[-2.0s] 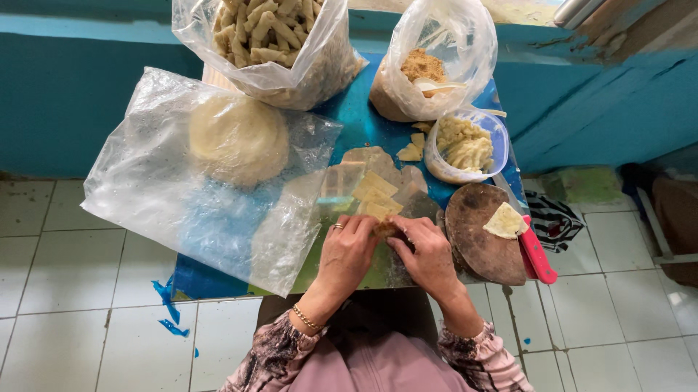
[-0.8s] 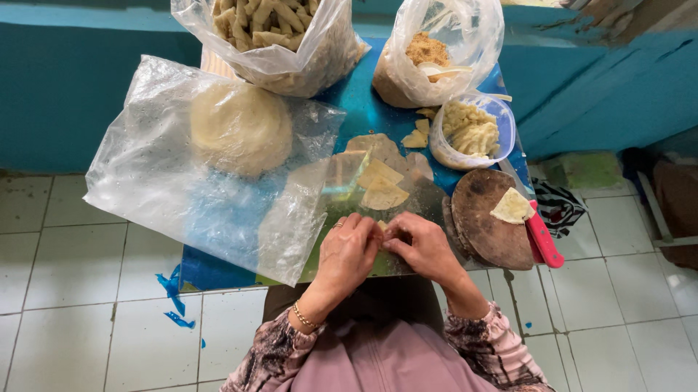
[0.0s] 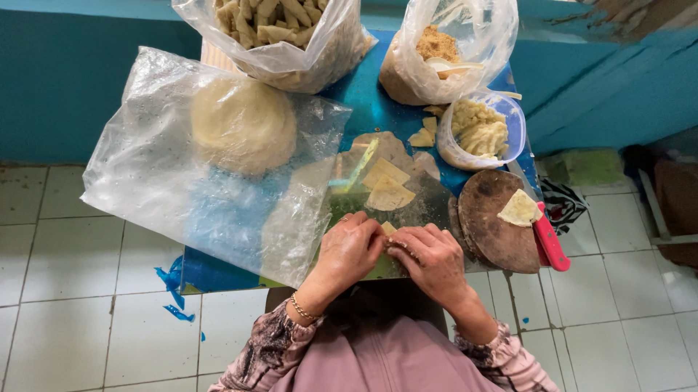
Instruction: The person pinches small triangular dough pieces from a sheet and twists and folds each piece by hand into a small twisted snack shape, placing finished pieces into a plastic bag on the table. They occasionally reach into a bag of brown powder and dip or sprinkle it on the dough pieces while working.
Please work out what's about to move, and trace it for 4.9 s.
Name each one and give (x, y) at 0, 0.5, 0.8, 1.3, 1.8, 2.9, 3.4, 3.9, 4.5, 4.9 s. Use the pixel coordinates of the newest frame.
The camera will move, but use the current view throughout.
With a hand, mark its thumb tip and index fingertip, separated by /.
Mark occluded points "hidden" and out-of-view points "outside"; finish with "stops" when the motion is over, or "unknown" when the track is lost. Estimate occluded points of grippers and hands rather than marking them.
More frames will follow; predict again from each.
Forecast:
white plastic spoon: (448, 66) (448, 66) (448, 66) (448, 66) (448, 66) (457, 68) (449, 57) (447, 60) (450, 55) (470, 60)
left hand: (380, 238)/(378, 237) (382, 239)/(380, 238) (379, 240)/(381, 234) (377, 234)/(381, 232) (378, 233)/(381, 223) (381, 228)/(378, 228) (379, 227)/(376, 228) (379, 226)/(376, 227) (379, 227)/(374, 228) (388, 223)/(382, 225)
right hand: (393, 248)/(395, 239) (394, 238)/(398, 232) (395, 238)/(396, 232) (395, 235)/(397, 229) (395, 235)/(394, 225) (448, 65)/(466, 67) (450, 51)/(450, 49) (442, 52)/(448, 58) (449, 47)/(455, 51) (476, 53)/(481, 60)

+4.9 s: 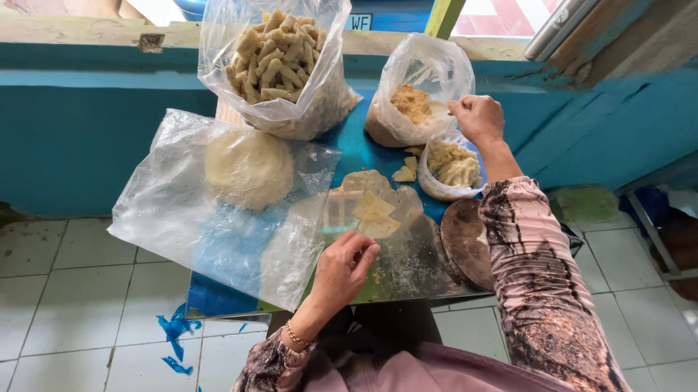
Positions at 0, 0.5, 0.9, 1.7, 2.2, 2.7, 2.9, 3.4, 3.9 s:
white plastic spoon: (443, 109) (402, 190) (387, 212) (405, 144) (416, 104) stops
left hand: (376, 247)/(371, 250) (360, 231)/(360, 217) (366, 239)/(377, 222) (358, 236)/(355, 232) (363, 232)/(359, 229) (368, 237)/(369, 225) (367, 233)/(370, 228) (367, 221)/(368, 217) (368, 220)/(369, 217)
right hand: (446, 103)/(452, 108) (412, 179)/(413, 177) (397, 214)/(400, 209) (431, 122)/(427, 110) (394, 224)/(400, 220) (391, 238)/(391, 217) (388, 241)/(382, 226) (380, 219)/(377, 214) (381, 230)/(377, 218)

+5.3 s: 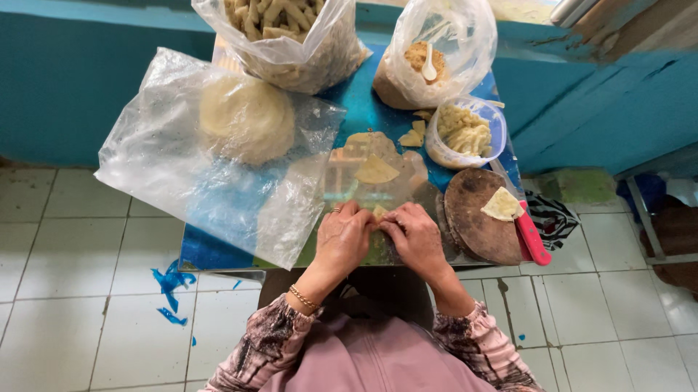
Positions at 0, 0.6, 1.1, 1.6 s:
right hand: (383, 222)/(387, 216) (387, 224)/(389, 219) (401, 219)/(390, 199) (413, 207)/(418, 215)

